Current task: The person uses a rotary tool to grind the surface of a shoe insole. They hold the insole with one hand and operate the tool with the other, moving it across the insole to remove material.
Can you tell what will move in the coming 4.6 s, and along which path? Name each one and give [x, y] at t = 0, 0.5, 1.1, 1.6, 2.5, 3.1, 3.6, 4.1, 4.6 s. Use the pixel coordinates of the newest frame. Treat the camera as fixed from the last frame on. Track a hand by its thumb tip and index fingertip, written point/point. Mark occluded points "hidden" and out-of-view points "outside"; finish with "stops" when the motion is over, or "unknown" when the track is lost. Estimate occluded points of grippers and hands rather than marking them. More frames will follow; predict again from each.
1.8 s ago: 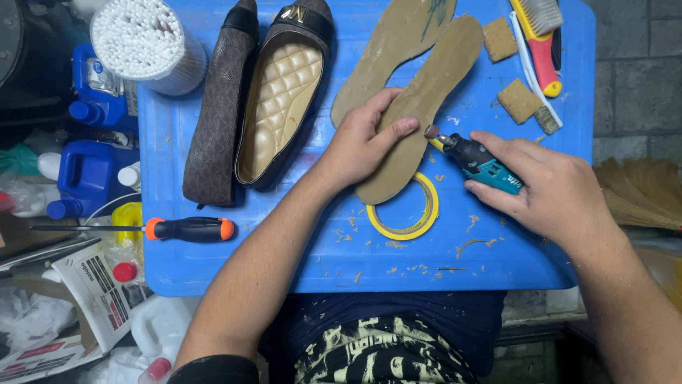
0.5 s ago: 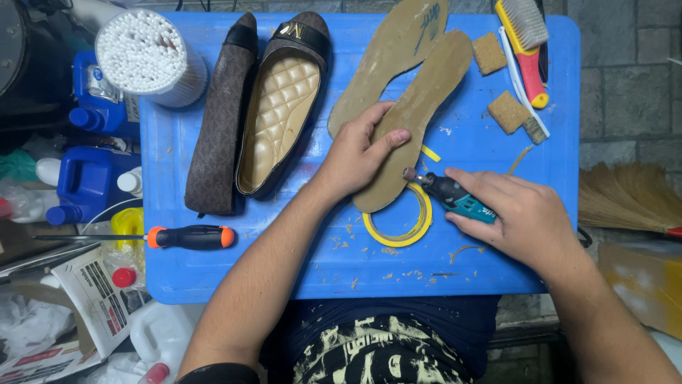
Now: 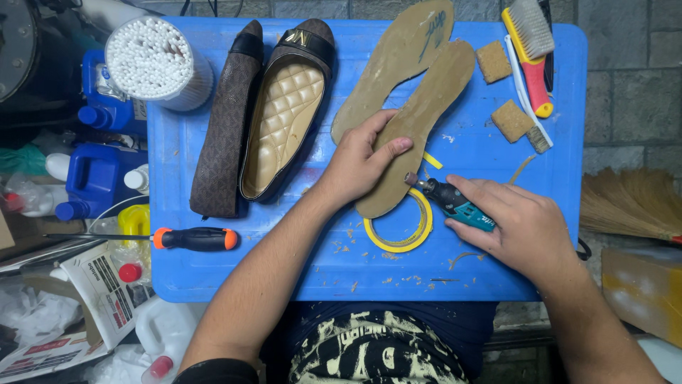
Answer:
plain tan insole: [413, 128] [411, 125] [402, 108] [403, 111] [403, 111] [399, 107] [395, 105] [393, 104] [407, 114]
teal and black rotary tool: [459, 206] [462, 199] [496, 189] [477, 182] [460, 198] [457, 201] [457, 198] [450, 209] [473, 194]
left hand: [409, 142]/[408, 116] [407, 135]/[405, 116] [399, 132]/[403, 107] [406, 133]/[398, 112] [405, 133]/[395, 115] [401, 129]/[391, 111] [400, 125]/[389, 106] [396, 124]/[387, 107] [396, 123]/[396, 114]
right hand: [450, 226]/[450, 177] [452, 218]/[453, 170] [478, 210]/[490, 157] [464, 204]/[469, 150] [451, 218]/[447, 171] [447, 222]/[447, 172] [449, 220]/[451, 170] [440, 232]/[440, 178] [459, 217]/[464, 163]

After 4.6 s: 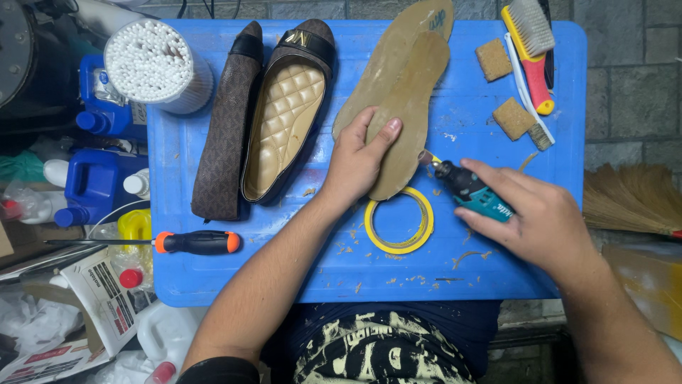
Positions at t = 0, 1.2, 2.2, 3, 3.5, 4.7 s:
teal and black rotary tool: [474, 193] [471, 173] [459, 198] [456, 203] [447, 213] [461, 192]
right hand: [461, 216]/[465, 162] [459, 196]/[462, 144] [450, 219]/[450, 171] [448, 226]/[449, 175] [439, 234]/[436, 186] [450, 215]/[451, 163]

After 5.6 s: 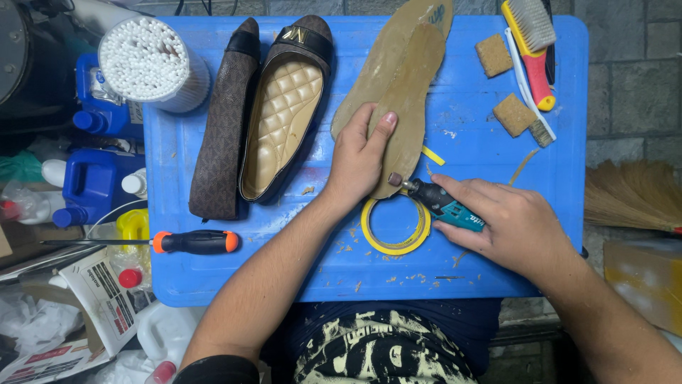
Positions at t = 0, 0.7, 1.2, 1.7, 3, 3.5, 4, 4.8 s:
plain tan insole: [405, 110] [405, 108] [406, 109] [407, 107] [388, 174] [373, 186] stops
teal and black rotary tool: [447, 206] [440, 218] [441, 219] [465, 200] [531, 179] [496, 174] [478, 159] [471, 165]
left hand: [392, 114]/[391, 111] [391, 114]/[392, 110] [391, 115]/[392, 109] [391, 115]/[393, 111] [394, 156]/[389, 152] [398, 124]/[395, 130] [395, 125]/[398, 115] [393, 125]/[396, 117]
right hand: [439, 227]/[435, 178] [435, 238]/[430, 192] [436, 238]/[431, 190] [455, 221]/[456, 168] [506, 199]/[529, 143] [480, 197]/[494, 141] [463, 182]/[475, 126] [458, 188]/[467, 134]

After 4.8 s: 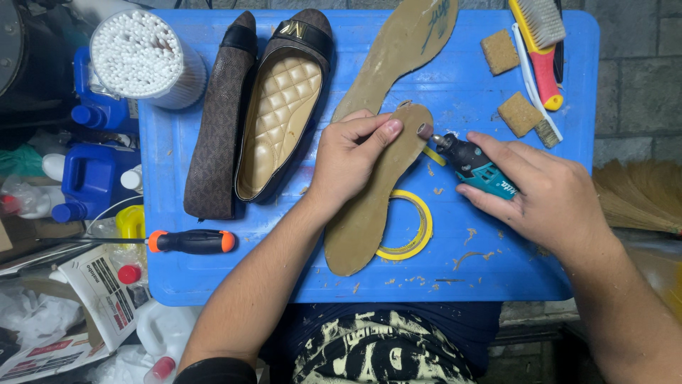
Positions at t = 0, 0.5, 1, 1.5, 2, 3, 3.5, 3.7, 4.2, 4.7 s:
teal and black rotary tool: [476, 169] [467, 180] [459, 188] [468, 177] [465, 180] [466, 170] [464, 174] [463, 177] [475, 160] [475, 153]
right hand: [463, 192]/[473, 137] [454, 204]/[459, 150] [448, 210]/[451, 157] [453, 197]/[461, 143] [451, 202]/[458, 149] [451, 195]/[460, 139] [449, 196]/[458, 142] [450, 199]/[456, 145] [460, 182]/[473, 128] [459, 175]/[473, 121]

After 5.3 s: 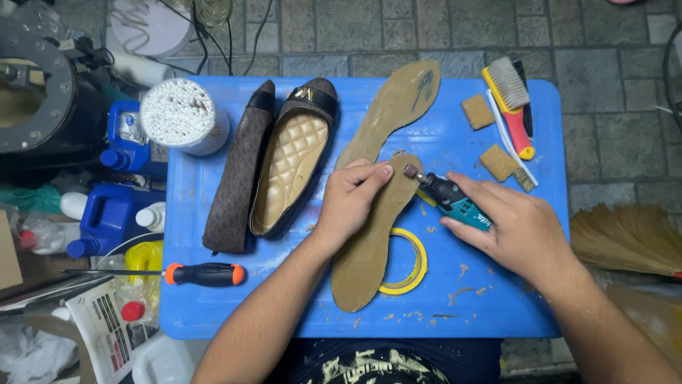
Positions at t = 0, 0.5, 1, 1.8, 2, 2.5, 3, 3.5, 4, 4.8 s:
teal and black rotary tool: [456, 204] [454, 213] [449, 216] [444, 226] [450, 213] [437, 228] [438, 228] [446, 217] [436, 230] [432, 241]
left hand: [388, 171]/[396, 168] [390, 170]/[399, 172] [389, 166]/[396, 169] [388, 167]/[392, 163] [389, 167]/[393, 163] [385, 164]/[392, 164] [382, 159]/[384, 154] stops
right hand: [447, 224]/[450, 175] [445, 235]/[445, 182] [441, 236]/[443, 186] [437, 247]/[434, 198] [442, 236]/[443, 185] [432, 247]/[429, 201] [432, 245]/[430, 200] [442, 236]/[439, 188] [432, 246]/[426, 200] [429, 259]/[422, 214]

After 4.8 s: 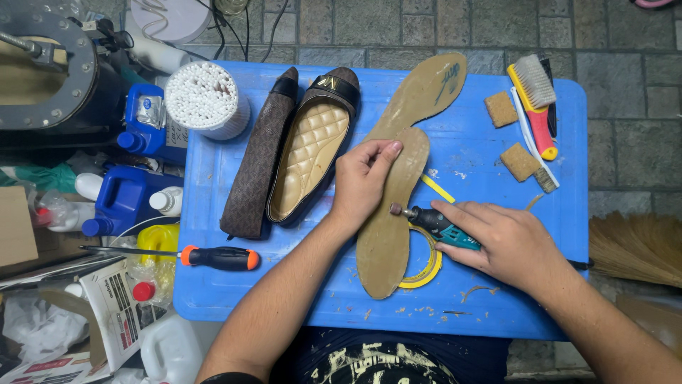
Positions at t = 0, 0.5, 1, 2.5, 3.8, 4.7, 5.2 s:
plain tan insole: [390, 213] [392, 215] [391, 215] [390, 214] [393, 214] [408, 177] [400, 182]
teal and black rotary tool: [445, 230] [447, 229] [448, 223] [445, 228] [470, 198] [488, 216] [464, 198]
left hand: [398, 146]/[398, 148] [399, 148]/[396, 153] [398, 149]/[395, 154] [402, 146]/[398, 153] [401, 149]/[398, 153] [408, 164]/[405, 142] [404, 149]/[399, 146]
right hand: [441, 248]/[436, 204] [443, 245]/[437, 200] [445, 243]/[440, 196] [443, 249]/[436, 204] [460, 222]/[462, 172] [474, 240]/[487, 195] [453, 222]/[453, 169]

